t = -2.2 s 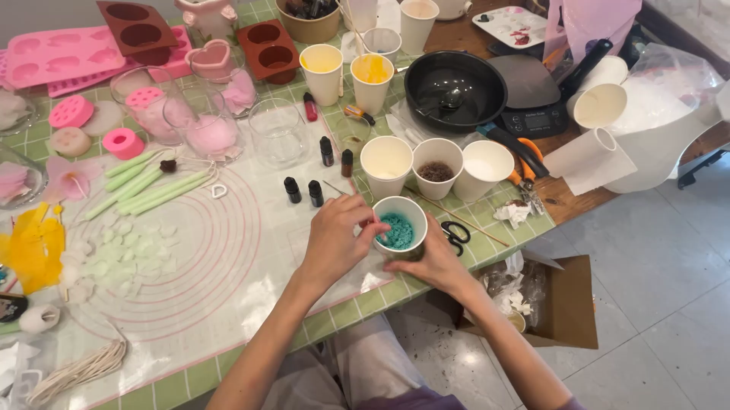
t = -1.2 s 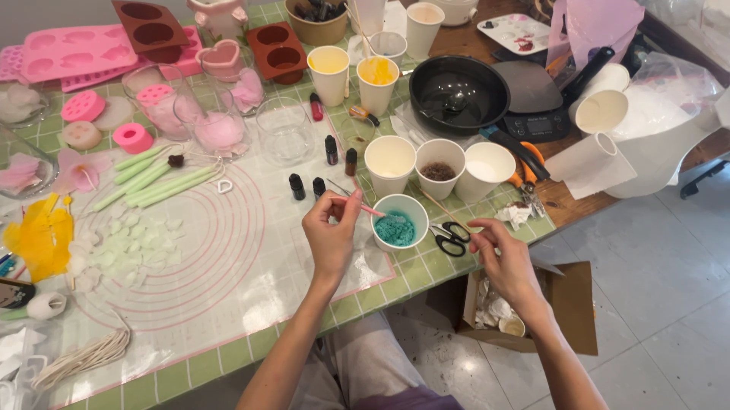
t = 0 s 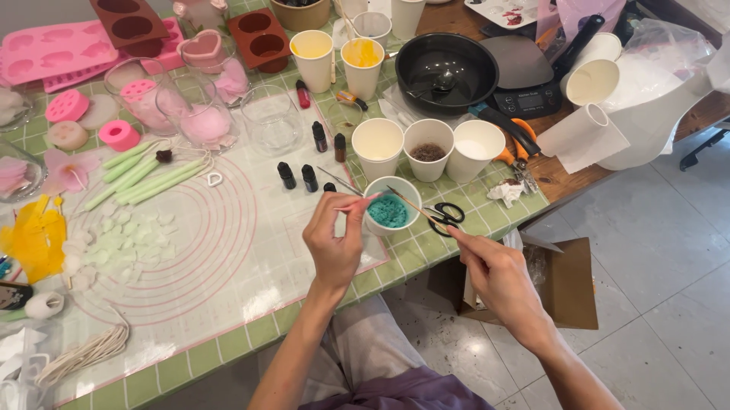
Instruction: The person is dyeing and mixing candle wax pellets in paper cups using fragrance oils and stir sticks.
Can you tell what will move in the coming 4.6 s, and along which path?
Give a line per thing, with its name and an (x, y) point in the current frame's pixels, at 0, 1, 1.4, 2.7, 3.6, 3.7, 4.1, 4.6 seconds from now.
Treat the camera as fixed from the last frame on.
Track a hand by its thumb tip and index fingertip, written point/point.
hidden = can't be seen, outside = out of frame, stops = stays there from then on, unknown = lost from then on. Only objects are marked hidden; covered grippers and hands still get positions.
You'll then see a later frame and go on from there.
pink stirring spoon: (365, 202) (365, 207) (363, 203) (367, 202) (376, 210) (367, 203) (386, 209) (381, 204)
thin wooden stir stick: (429, 216) (419, 217) (418, 217) (410, 224) (429, 219) (429, 220) (434, 224) (479, 210)
left hand: (360, 200)/(358, 199) (348, 209)/(351, 209) (349, 206)/(351, 207) (347, 188)/(348, 204) (360, 211)/(357, 216) (357, 208)/(355, 212) (371, 218)/(364, 221) (371, 189)/(365, 195)
right hand: (466, 254)/(451, 224) (452, 255)/(440, 225) (450, 255)/(436, 226) (444, 263)/(431, 232) (456, 250)/(449, 229) (457, 249)/(450, 228) (464, 247)/(455, 230) (498, 226)/(498, 218)

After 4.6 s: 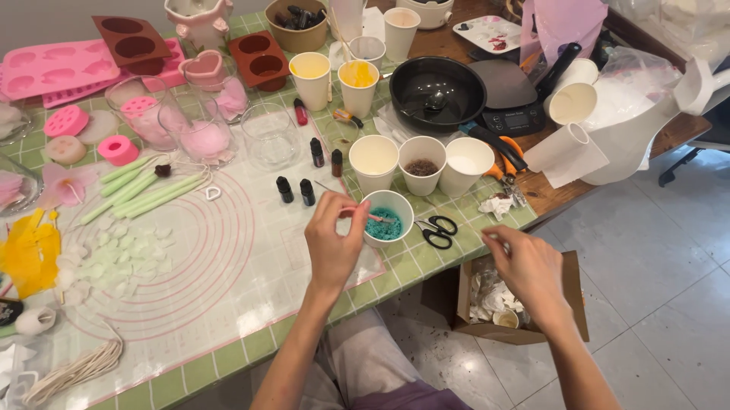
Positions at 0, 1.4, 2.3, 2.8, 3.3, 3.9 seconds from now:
paper cup with teal wax: (386, 219) (414, 86) (387, 132) (384, 128) (383, 136) (381, 130)
pink stirring spoon: (375, 218) hidden hidden hidden hidden (349, 229)
thin wooden stir stick: (468, 224) (451, 221) stops
white paper cup: (373, 161) (379, 168) (337, 188) (352, 198) (378, 235) (356, 219)
left hand: (366, 202)/(360, 208) (389, 189)/(378, 127) (349, 217)/(333, 154) (364, 230)/(350, 163) (385, 267)/(377, 194) (371, 249)/(349, 179)
right hand: (486, 239)/(486, 232) (410, 110)/(430, 35) (386, 148)/(390, 92) (374, 140)/(392, 91) (376, 157)/(392, 114) (387, 261)/(366, 161)

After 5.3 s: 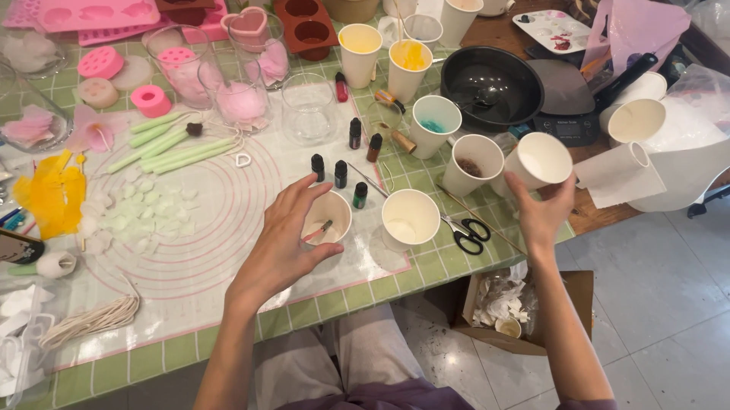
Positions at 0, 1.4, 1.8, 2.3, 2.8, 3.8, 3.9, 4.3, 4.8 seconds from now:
pink stirring spoon: (317, 231) (290, 222) (286, 218) (285, 218) (283, 219) (281, 219) (283, 220) (293, 221) (305, 225)
paper cup with white wax pellets: (537, 164) (303, 187) (307, 188) (312, 188) (318, 189) (322, 190) (325, 191) (375, 155) (546, 191)
left hand: (340, 253)/(327, 187) (296, 229)/(297, 212) (295, 227)/(296, 211) (294, 229)/(296, 211) (293, 229)/(297, 210) (295, 232)/(297, 211) (295, 232)/(297, 211) (315, 230)/(314, 211) (307, 211)/(302, 209)
right hand: (507, 175)/(551, 154) (366, 212)/(322, 173) (367, 208)/(323, 176) (368, 205)/(324, 177) (372, 203)/(326, 180) (369, 212)/(326, 174) (370, 216)/(328, 170) (380, 200)/(388, 129) (521, 206)/(561, 180)

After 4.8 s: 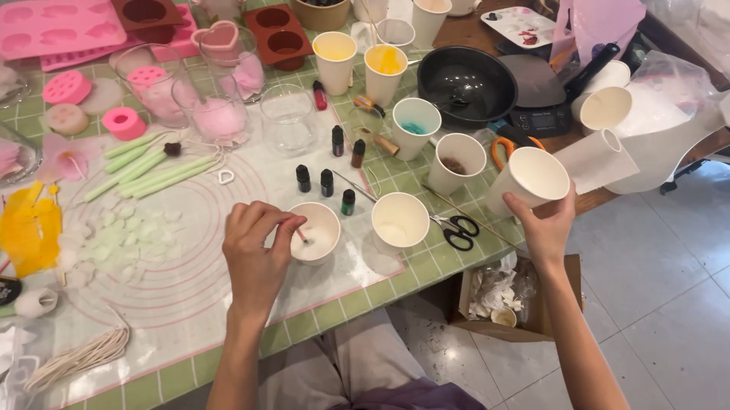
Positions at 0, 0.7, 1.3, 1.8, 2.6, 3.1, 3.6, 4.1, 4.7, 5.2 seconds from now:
paper cup with white wax pellets: (530, 181) (514, 178) (507, 177) stops
small green dye bottle: (348, 205) (348, 205) (350, 204) (330, 182) (295, 182) (288, 176) (297, 203) (300, 199) (293, 197) (292, 197)
black dye bottle cap: (349, 195) (349, 195) (350, 191) (350, 165) (297, 175) (334, 161) (350, 206) (349, 203) (346, 205) (344, 207)
left hand: (300, 219)/(294, 218) (291, 221)/(287, 217) (226, 223)/(223, 213) (345, 198)/(320, 159) (296, 179)/(307, 176) (272, 179)/(287, 176) (323, 218)/(296, 213) (320, 210)/(299, 210) (314, 207)/(294, 205) (313, 207)/(295, 204)
right hand: (507, 197)/(543, 169) (494, 181)/(536, 162) (348, 197)/(357, 193) (359, 158)/(348, 158) (321, 186)/(308, 172) (346, 172)/(330, 152) (359, 217)/(348, 198) (357, 216)/(347, 197) (354, 218)/(344, 200) (352, 220)/(342, 201)

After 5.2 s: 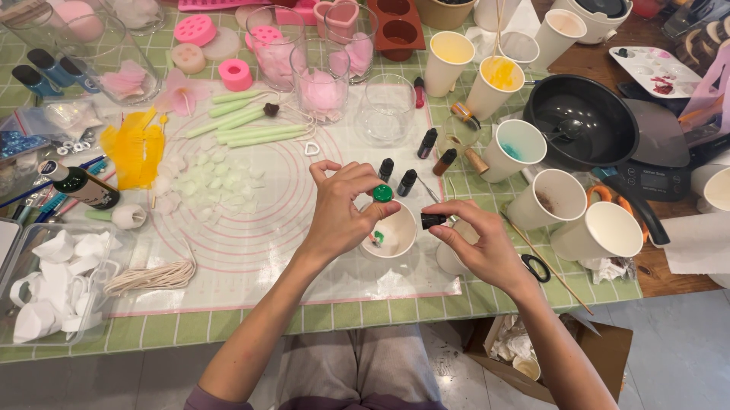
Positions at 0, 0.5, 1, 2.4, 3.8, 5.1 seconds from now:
small green dye bottle: (382, 194) (383, 194) (383, 196) (367, 200) (353, 217) (492, 205)
black dye bottle cap: (433, 220) (433, 220) (432, 220) (416, 219) (392, 215) (500, 197)
left hand: (401, 210)/(382, 202) (402, 210)/(383, 204) (402, 211)/(384, 205) (376, 201)/(378, 192) (363, 222)/(355, 198) (112, 197)/(74, 200)
right hand: (433, 234)/(428, 211) (432, 233)/(427, 211) (432, 233)/(426, 211) (417, 234)/(418, 211) (389, 233)/(391, 189) (497, 208)/(494, 192)

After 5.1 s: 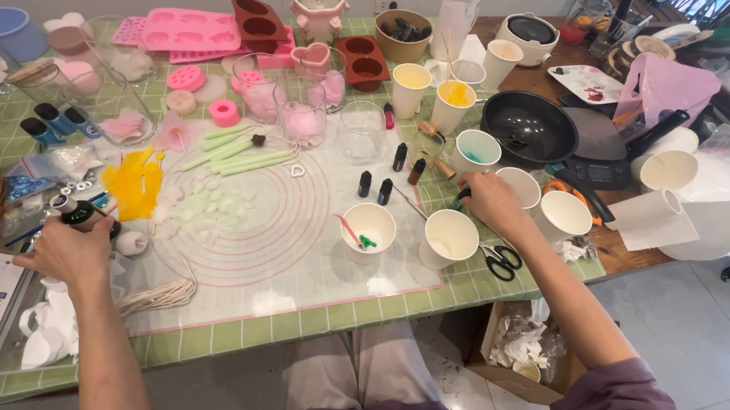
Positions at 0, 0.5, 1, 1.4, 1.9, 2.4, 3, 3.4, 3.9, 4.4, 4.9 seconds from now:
dark green fragrance oil bottle: (89, 219) (223, 166) (358, 217) (365, 231) (369, 238) (335, 196) (352, 188) (360, 182) stops
silver bottle cap: (62, 203) (180, 198) (379, 190) (380, 201) (397, 218) (425, 199) (418, 209) (410, 211) stops
left hand: (110, 227)/(74, 232) (244, 182)/(213, 147) (389, 233)/(350, 197) (389, 239)/(374, 222) (391, 261)/(379, 230) (337, 218)/(332, 182) (350, 200)/(353, 196) (363, 200)/(363, 197) stops
right hand: (465, 201)/(462, 187) (397, 172)/(393, 149) (380, 181)/(381, 185) (384, 192)/(377, 191) (405, 211)/(400, 209) (430, 211)/(421, 192) (422, 219)/(414, 200) (415, 221)/(407, 203) stops

